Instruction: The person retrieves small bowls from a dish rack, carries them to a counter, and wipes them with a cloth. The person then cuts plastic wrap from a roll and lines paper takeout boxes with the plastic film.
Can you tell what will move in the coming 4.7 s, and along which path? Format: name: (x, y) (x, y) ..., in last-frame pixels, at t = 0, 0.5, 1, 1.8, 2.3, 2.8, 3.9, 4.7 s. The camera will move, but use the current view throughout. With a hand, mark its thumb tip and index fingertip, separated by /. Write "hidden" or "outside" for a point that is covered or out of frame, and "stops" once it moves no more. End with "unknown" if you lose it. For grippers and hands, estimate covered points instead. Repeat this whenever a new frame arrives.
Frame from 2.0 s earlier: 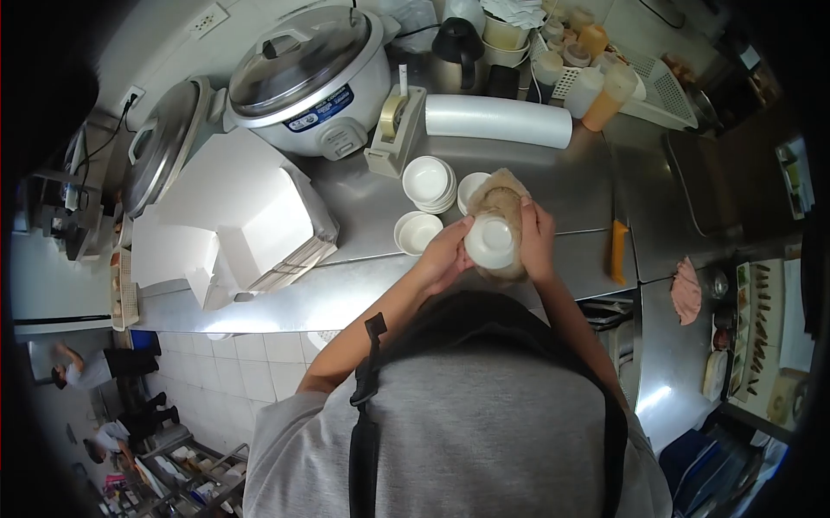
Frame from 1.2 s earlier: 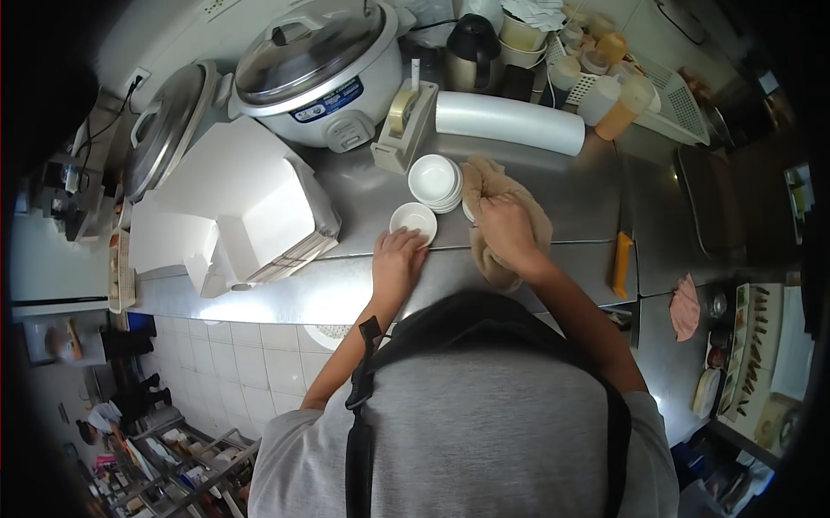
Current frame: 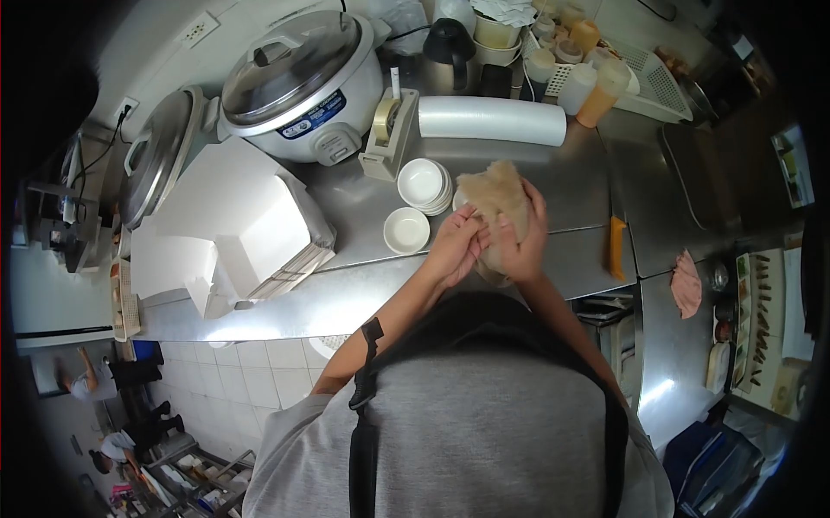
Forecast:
beige cloth: (497, 207) (496, 224) (501, 224) (481, 218) (508, 214) (490, 219) (538, 225) (492, 221)
small white bowl: (439, 215) (406, 230) (400, 227) (400, 227) (400, 227) hidden hidden hidden
small white bowl: hidden hidden hidden hidden (462, 217) (403, 228) (405, 231) hidden
small white bowl: hidden hidden hidden hidden hidden hidden (484, 202) (399, 227)
left hand: (480, 217)/(489, 195) (405, 266)/(420, 234) (451, 243)/(460, 216) (481, 213)/(487, 194) (434, 211)/(440, 214) (418, 250)/(414, 236) (480, 210)/(484, 212) (430, 241)/(407, 216)
right hand: (502, 213)/(512, 185) (468, 211)/(478, 181) (478, 215)/(479, 197) (479, 240)/(466, 201) (524, 174)/(523, 162) (470, 224)/(463, 194) (552, 224)/(549, 202) (469, 216)/(480, 169)

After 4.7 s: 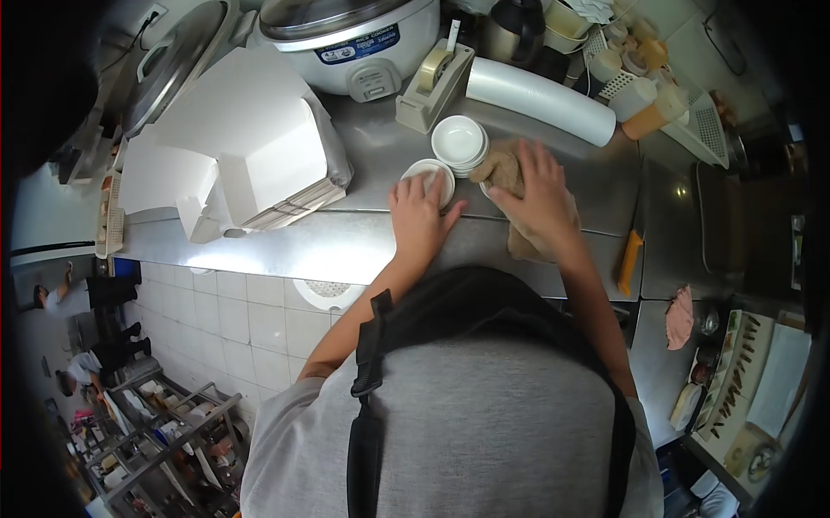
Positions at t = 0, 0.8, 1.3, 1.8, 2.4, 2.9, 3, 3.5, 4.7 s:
beige cloth: (525, 201) (531, 204) (563, 197) (530, 199) (534, 215) (537, 223) (550, 214) (543, 211) (534, 224)
small white bowl: hidden hidden (507, 188) (473, 186) (428, 185) stops
small white bowl: hidden hidden hidden (499, 185) (505, 188) (508, 190) (509, 190) (525, 217) (533, 202)
left hand: (457, 204)/(440, 172) (458, 222)/(429, 166) (499, 213)/(501, 200) (515, 192)/(533, 193) (432, 212)/(437, 197) (497, 213)/(504, 190) (502, 215)/(507, 194) (517, 191)/(530, 195) (529, 220)/(530, 203)
right hand: (503, 189)/(526, 145) (499, 201)/(498, 190) (586, 186)/(589, 169) (553, 189)/(548, 176) (499, 201)/(502, 173) (525, 202)/(532, 186) (561, 194)/(567, 182) (550, 204)/(553, 183) (574, 187)/(550, 189)

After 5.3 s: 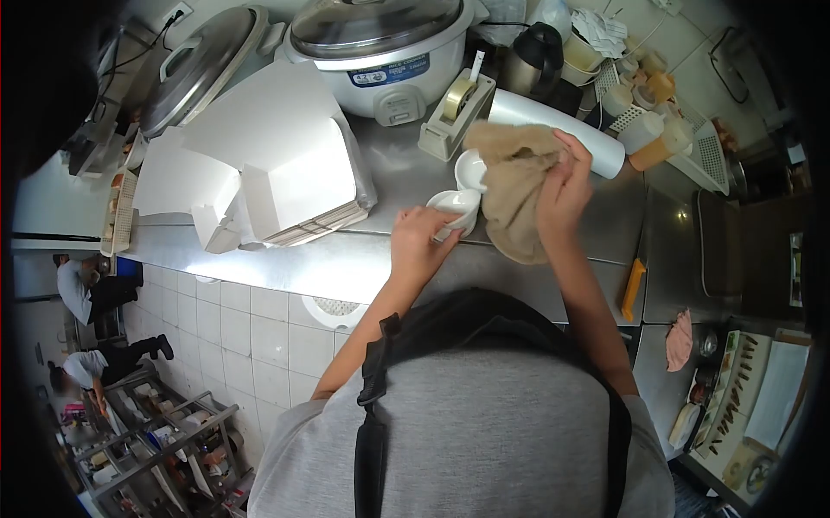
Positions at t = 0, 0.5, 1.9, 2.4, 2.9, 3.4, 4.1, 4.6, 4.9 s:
beige cloth: (517, 188) (503, 185) (564, 249) (512, 206) (508, 227) (581, 234) (523, 217) (529, 230) (535, 241)
small white bowl: (450, 212) (436, 202) (421, 192) stops
small white bowl: (472, 170) hidden (549, 246) (534, 168) (531, 176) stops
small white bowl: hidden hidden (514, 207) (513, 206) (512, 205) (511, 205) (440, 187) (474, 175) (479, 184)
left hand: (461, 235)/(456, 220) (444, 237)/(447, 219) (536, 233)/(550, 237) (524, 164)/(529, 160) (472, 210)/(478, 198) (504, 214)/(503, 203) (434, 206)/(431, 202) (471, 193)/(469, 188) (484, 207)/(485, 192)
right hand: (547, 158)/(546, 130) (462, 193)/(469, 157) (580, 224)/(575, 217) (516, 226)/(544, 183) (504, 231)/(501, 213) (597, 241)/(598, 219) (510, 222)/(534, 183) (508, 227)/(502, 216) (517, 222)/(526, 205)

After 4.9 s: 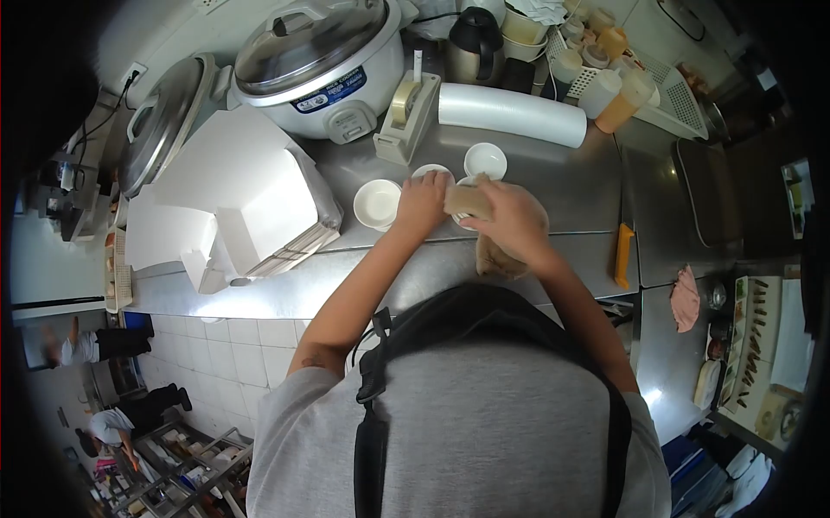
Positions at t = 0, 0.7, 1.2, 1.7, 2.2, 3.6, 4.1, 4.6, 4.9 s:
beige cloth: (501, 227) (511, 215) (496, 223) (493, 231) (537, 227) (497, 229) (521, 236) (513, 236) (490, 230)
small white bowl: hidden (499, 231) (426, 170) (428, 181) (428, 181) hidden hidden hidden hidden
small white bowl: hidden (469, 199) (473, 199) (476, 199) (479, 199) (424, 178) (424, 178) (424, 178) hidden
small white bowl: hidden hidden hidden hidden hidden hidden (493, 206) (498, 222) (418, 160)
left hand: (448, 203)/(445, 188) (481, 211)/(501, 208) (432, 180)/(426, 177) (455, 211)/(458, 187) (480, 216)/(480, 204) (448, 195)/(455, 176) (484, 208)/(480, 195) (476, 199)/(495, 204) (415, 160)/(414, 159)
right hand: (478, 212)/(484, 192) (510, 220)/(510, 194) (460, 225)/(469, 177) (473, 210)/(481, 191) (611, 194)/(598, 195) (463, 227)/(468, 203) (564, 185)/(549, 181) (522, 193)/(518, 192) (470, 216)/(481, 187)

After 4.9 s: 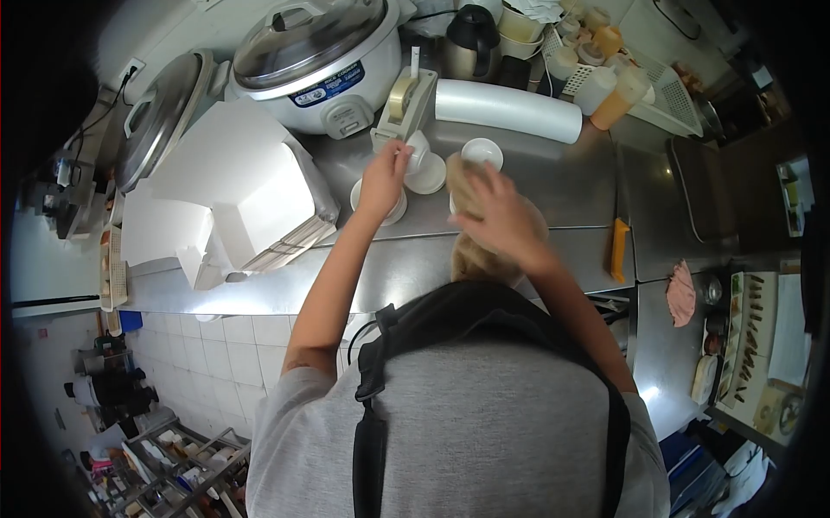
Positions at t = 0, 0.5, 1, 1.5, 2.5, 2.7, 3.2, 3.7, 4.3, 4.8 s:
beige cloth: (486, 223) (497, 230) (493, 216) (501, 228) (513, 232) (518, 226) (488, 221) (492, 238) (504, 228) (496, 231)
small white bowl: (415, 153) (423, 170) (423, 170) hidden hidden hidden hidden hidden hidden hidden
small white bowl: hidden hidden hidden (487, 137) (480, 158) stops
small white bowl: hidden hidden hidden hidden (498, 200) (502, 224) (423, 167) (424, 168) (424, 168) hidden
small white bowl: hidden hidden hidden hidden hidden (478, 200) hidden hidden hidden (421, 160)
left hand: (412, 153)/(411, 153) (453, 204)/(464, 187) (490, 205)/(495, 203) (481, 151)/(478, 145) (498, 214)/(497, 211) (497, 217)/(507, 218) (430, 186)/(424, 181) (457, 217)/(469, 201) (494, 213)/(511, 211) (429, 175)/(422, 166)
right hand: (467, 209)/(478, 181) (463, 220)/(469, 204) (504, 205)/(510, 195) (470, 219)/(474, 186) (524, 230)/(525, 204) (514, 223)/(516, 201) (470, 220)/(482, 182) (484, 220)/(490, 199) (509, 216)/(511, 202) (466, 225)/(480, 188)

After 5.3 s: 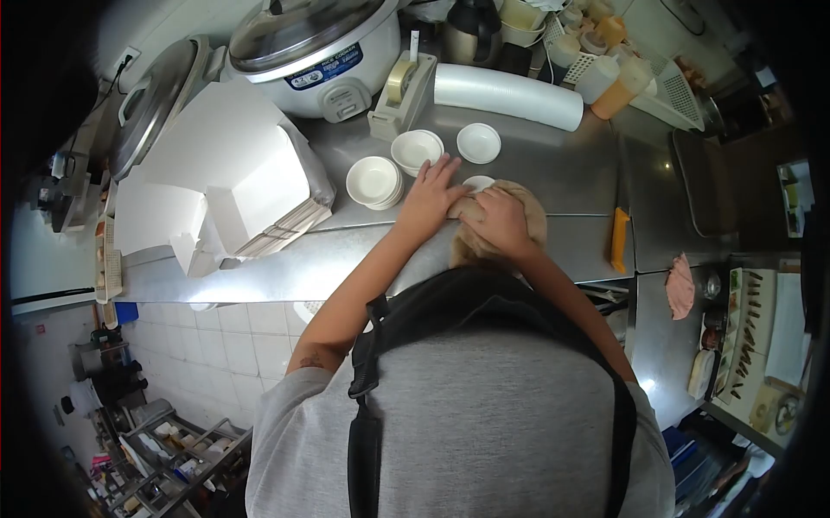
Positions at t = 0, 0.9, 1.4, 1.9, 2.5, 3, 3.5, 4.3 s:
beige cloth: (501, 220) (504, 218) (501, 208) (498, 221) (515, 219) (497, 208) (498, 219) (451, 206)
small white bowl: hidden (474, 188) (421, 147) (419, 149) (419, 149) hidden hidden hidden
small white bowl: hidden hidden hidden hidden (480, 185) hidden hidden (434, 209)
left hand: (452, 199)/(464, 183) (440, 175)/(456, 176) (437, 181)/(443, 155) (461, 211)/(474, 184) (495, 198)/(502, 197) (418, 152)/(415, 156) (447, 182)/(447, 163) (419, 231)/(430, 216)
right hand: (470, 215)/(478, 204) (509, 184)/(514, 172) (475, 217)/(474, 192) (498, 211)/(502, 189) (507, 214)/(508, 191) (469, 208)/(486, 164) (481, 204)/(486, 180) (443, 154)/(442, 148)

